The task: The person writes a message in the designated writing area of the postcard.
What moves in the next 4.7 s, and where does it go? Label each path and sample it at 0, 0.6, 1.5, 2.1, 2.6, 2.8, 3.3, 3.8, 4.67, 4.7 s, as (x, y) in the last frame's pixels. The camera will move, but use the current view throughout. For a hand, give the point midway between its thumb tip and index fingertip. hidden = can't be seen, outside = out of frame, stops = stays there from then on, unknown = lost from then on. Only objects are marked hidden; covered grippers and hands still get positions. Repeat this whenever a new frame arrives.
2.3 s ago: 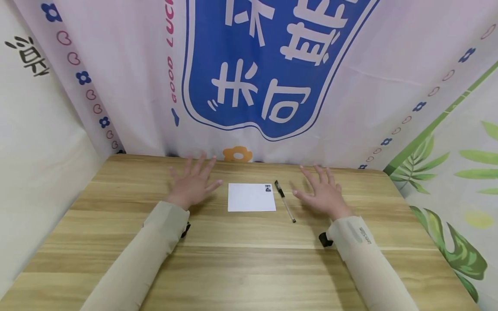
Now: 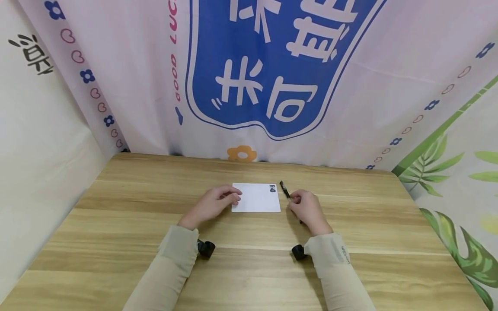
clear pen with black grip: (292, 204) (283, 202) (268, 209) (265, 210) (264, 209) (263, 207) (267, 198) (272, 197) (277, 191) (277, 191)
black pen cap: (283, 186) (271, 185) (248, 194) (246, 197) (244, 195) (242, 194) (244, 190) (248, 192) (253, 195) (253, 196)
right hand: (283, 200) (276, 199) (258, 206) (256, 207) (257, 204) (258, 202) (253, 201) (252, 196) (257, 191) (257, 191)

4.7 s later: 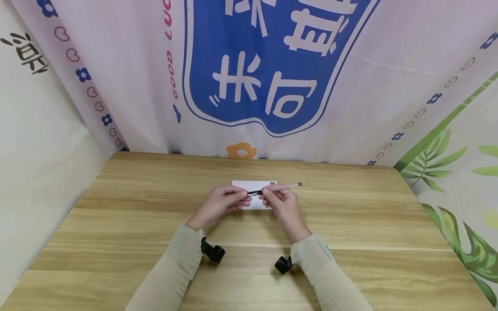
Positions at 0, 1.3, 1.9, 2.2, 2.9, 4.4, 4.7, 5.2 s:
clear pen with black grip: (276, 188) (297, 184) stops
black pen cap: (252, 194) (235, 190) (220, 178) (212, 175) (194, 175) (184, 182) stops
left hand: (241, 194) (225, 191) (209, 181) (203, 179) (186, 179) (176, 184) (181, 180) (212, 183)
right hand: (256, 189) (277, 183) (285, 181) (284, 183) (283, 183) stops

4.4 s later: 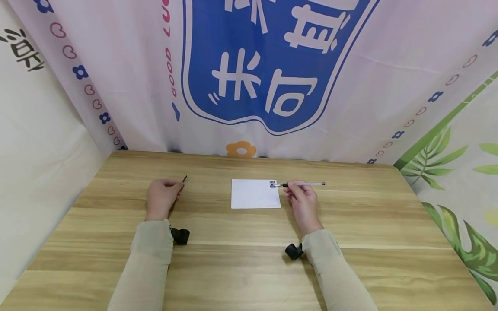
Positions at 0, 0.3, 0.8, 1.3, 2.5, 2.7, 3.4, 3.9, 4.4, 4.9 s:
clear pen with black grip: (300, 184) (301, 184) (299, 184) (297, 185) (287, 184) (283, 180) (264, 173) (258, 172) (254, 171) (254, 173)
left hand: (175, 183) (180, 179) (212, 182) (226, 190) (227, 195) stops
right hand: (281, 182) (281, 183) (280, 184) (279, 184) (268, 184) (263, 182) (247, 175) (242, 173) (238, 173) (237, 175)

